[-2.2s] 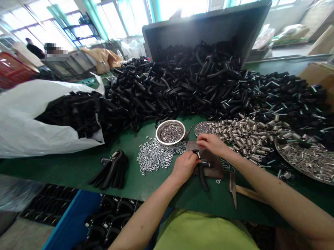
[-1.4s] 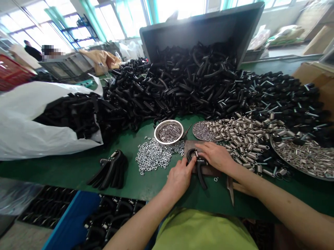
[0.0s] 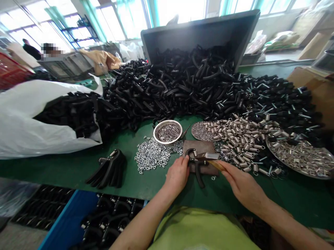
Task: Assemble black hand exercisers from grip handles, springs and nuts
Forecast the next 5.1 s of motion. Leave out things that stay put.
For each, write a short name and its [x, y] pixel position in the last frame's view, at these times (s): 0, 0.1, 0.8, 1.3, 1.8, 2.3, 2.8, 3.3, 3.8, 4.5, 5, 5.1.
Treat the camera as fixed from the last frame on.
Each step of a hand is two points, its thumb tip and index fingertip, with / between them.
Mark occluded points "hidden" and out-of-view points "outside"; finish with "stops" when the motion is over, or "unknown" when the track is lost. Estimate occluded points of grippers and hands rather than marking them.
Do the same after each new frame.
wooden-handled hammer: [222, 168] [221, 167] [258, 195] [250, 193] [250, 193] [250, 193] [250, 193] [250, 193] [250, 193] [250, 193] [255, 194] [255, 194]
left hand: [187, 168]/[188, 158] [187, 168]/[188, 158] [198, 165]/[196, 159] [191, 146]/[192, 141] [198, 131]/[198, 131] [195, 138]/[195, 138] [193, 158]/[193, 158] [195, 158]/[195, 159] stops
right hand: [223, 171]/[214, 160] [222, 170]/[213, 158] [252, 195]/[244, 184] [204, 132]/[203, 132] [204, 132]/[205, 133] [206, 132]/[205, 131] [195, 147]/[194, 148] [195, 147]/[195, 149] [195, 148]/[195, 149] [207, 153]/[203, 147] [257, 193]/[253, 187] [257, 197]/[252, 188]

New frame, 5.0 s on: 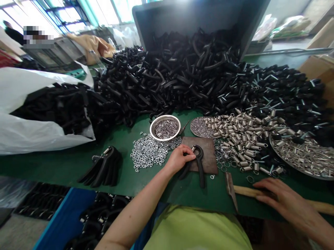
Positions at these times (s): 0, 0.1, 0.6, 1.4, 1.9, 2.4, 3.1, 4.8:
wooden-handled hammer: [255, 194] [254, 194] [252, 180] [216, 154] [223, 161] [220, 161] [217, 160] [263, 193]
left hand: [195, 156]/[194, 157] [196, 157]/[195, 157] [196, 157]/[193, 156] [195, 156]/[192, 156] [195, 161]/[192, 155] [189, 169]/[187, 168] [189, 168]/[188, 167] [167, 102]/[169, 105]
right hand: [258, 194]/[254, 187] [257, 197]/[252, 188] [252, 185]/[245, 178] [216, 155]/[209, 145] [227, 165]/[218, 153] [225, 168]/[213, 152] [222, 164]/[212, 149] unknown

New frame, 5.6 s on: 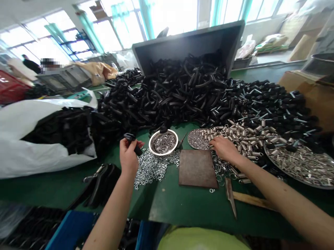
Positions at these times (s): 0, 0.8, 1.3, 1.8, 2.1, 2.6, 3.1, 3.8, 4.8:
black grip handle: [134, 144] [159, 184] [166, 197] [173, 197] [180, 196] [189, 197] [187, 205] [195, 195] [184, 189]
steel coil spring: hidden [210, 174] [197, 192] [195, 189] [197, 182] [197, 188] [194, 182] [199, 180] [181, 168]
left hand: [135, 139]/[134, 138] [154, 187]/[157, 185] [179, 190]/[177, 187] [188, 194]/[185, 191] [191, 190]/[189, 191] [206, 202]/[200, 197] [196, 192]/[194, 197] [202, 181]/[203, 190] [181, 168]/[187, 176]
right hand: [213, 147]/[211, 147] [206, 177]/[206, 171] [194, 199]/[193, 197] [192, 192]/[192, 188] [194, 185]/[193, 180] [196, 189]/[190, 189] [223, 171]/[223, 173] [205, 183]/[201, 184] [248, 119]/[245, 121]

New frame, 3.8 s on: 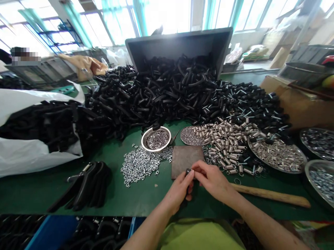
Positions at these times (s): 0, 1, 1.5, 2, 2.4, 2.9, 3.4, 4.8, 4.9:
black grip handle: [187, 184] [176, 180] [177, 179] [175, 179] [177, 174] [179, 169] [181, 170] [184, 172] [184, 172]
steel coil spring: [191, 171] [174, 161] [170, 160] [170, 159] [170, 157] [181, 158] hidden [187, 161] [188, 160]
adjusting screw with black knob: hidden hidden [186, 163] [182, 168] [182, 168] hidden hidden hidden hidden
left hand: [193, 171]/[194, 180] [174, 161]/[180, 169] [173, 161]/[177, 166] [174, 163]/[175, 168] [176, 163]/[174, 163] [186, 174]/[179, 162] [188, 179]/[181, 162] [189, 178]/[187, 162] [189, 178]/[186, 160]
right hand: [196, 173]/[193, 174] [234, 116]/[232, 118] [189, 165]/[184, 162] [183, 170]/[178, 164] [182, 162]/[181, 164] [172, 145]/[172, 147] [152, 142]/[149, 142] [195, 138]/[193, 139] [192, 138]/[191, 139]

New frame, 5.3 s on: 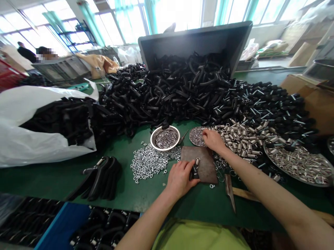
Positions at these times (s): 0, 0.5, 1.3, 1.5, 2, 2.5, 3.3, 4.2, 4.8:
wooden-handled hammer: [249, 197] [249, 197] [249, 197] [242, 193] [242, 164] [217, 170] [248, 196] [269, 206] [269, 206]
black grip handle: [193, 174] [186, 173] [195, 173] [194, 171] [194, 170] [194, 171] [186, 164] [197, 176] [205, 173]
steel coil spring: [197, 162] [189, 155] [199, 160] [201, 161] [201, 161] [197, 158] [190, 152] [198, 156] [201, 155]
adjusting screw with black knob: hidden [191, 161] hidden hidden hidden hidden hidden [203, 162] hidden
left hand: [199, 181]/[195, 162] [179, 157]/[187, 162] [200, 181]/[197, 161] [200, 181]/[194, 164] [201, 181]/[193, 164] [201, 180]/[193, 164] [198, 168]/[187, 162] [200, 163]/[199, 164] [171, 126]/[176, 126]
right hand: [205, 136]/[202, 136] [197, 162]/[196, 164] [205, 165]/[199, 163] [231, 183]/[229, 175] [238, 170]/[228, 160] [219, 168]/[214, 165] [242, 198]/[238, 184] [205, 158]/[203, 159] [205, 156]/[204, 159]

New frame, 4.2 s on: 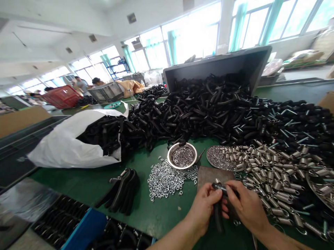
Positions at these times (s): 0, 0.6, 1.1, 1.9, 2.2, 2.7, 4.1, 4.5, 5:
black grip handle: [218, 207] [227, 205] [231, 204] [230, 234] [222, 229] [219, 233] [217, 214] stops
steel coil spring: [218, 182] [221, 180] [224, 179] [219, 189] [212, 186] [213, 190] [211, 186] stops
adjusting screw with black knob: [224, 190] hidden hidden [237, 210] [226, 201] hidden [221, 199] stops
black hooked grip handle: hidden hidden [182, 136] [204, 194] [199, 197] [199, 201] stops
left hand: [222, 192]/[220, 192] [189, 146]/[194, 145] [180, 136]/[184, 135] [237, 222]/[218, 195] [223, 212]/[209, 185] [221, 222]/[203, 183] [180, 156]/[180, 154] [189, 170]/[190, 171] [210, 192]/[210, 194]
right hand: [228, 187]/[224, 187] [226, 183]/[225, 187] [226, 184]/[222, 185] [230, 204]/[224, 206] [234, 206]/[227, 201] [210, 195]/[214, 203] [182, 158]/[182, 154] [204, 165]/[202, 167] [209, 179]/[210, 182]

